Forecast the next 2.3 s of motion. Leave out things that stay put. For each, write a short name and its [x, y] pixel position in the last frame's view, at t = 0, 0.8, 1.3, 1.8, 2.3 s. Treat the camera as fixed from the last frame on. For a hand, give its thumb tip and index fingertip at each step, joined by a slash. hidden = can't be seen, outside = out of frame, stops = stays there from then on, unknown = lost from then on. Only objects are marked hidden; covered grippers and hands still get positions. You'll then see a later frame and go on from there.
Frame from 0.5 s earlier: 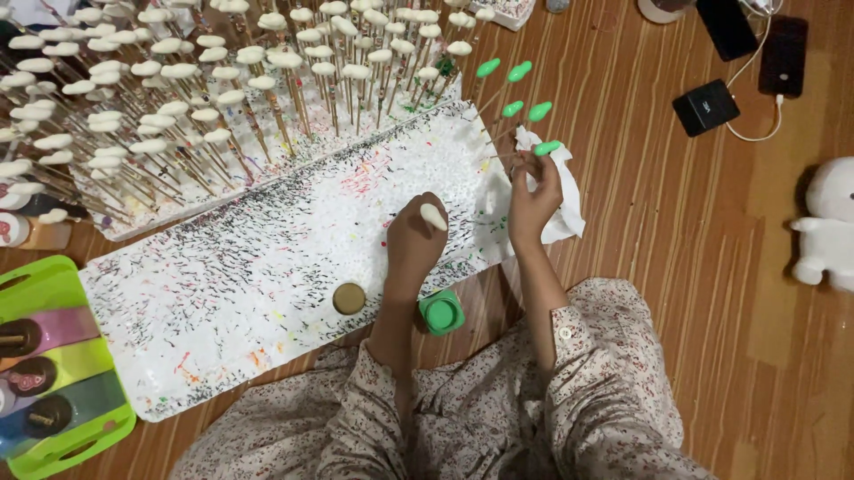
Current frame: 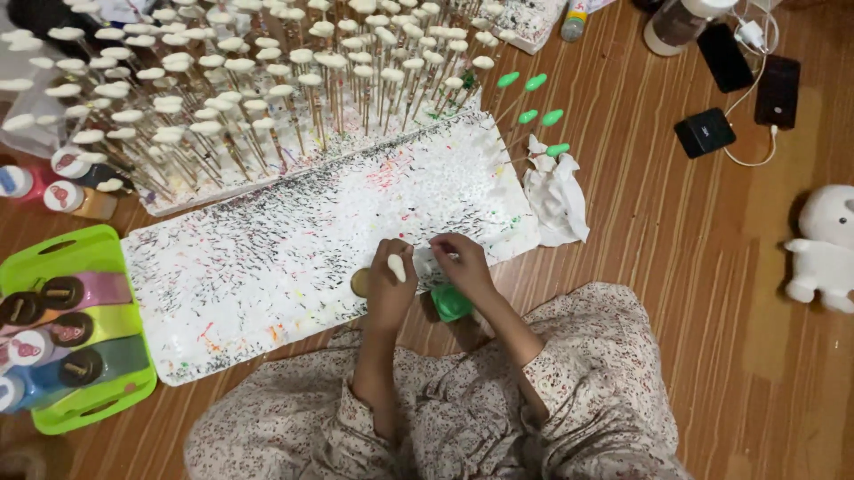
stick with white tip: [398, 264] [404, 258] [399, 249] [389, 237] [401, 244]
left hand: [408, 248]/[411, 253] [400, 255]/[404, 261] [404, 246]/[403, 254] [376, 232]/[382, 228] [364, 151]/[371, 145]
right hand: [433, 249]/[430, 242] [428, 254]/[425, 248] [428, 252]/[425, 246] [426, 219]/[422, 212] [393, 150]/[390, 146]

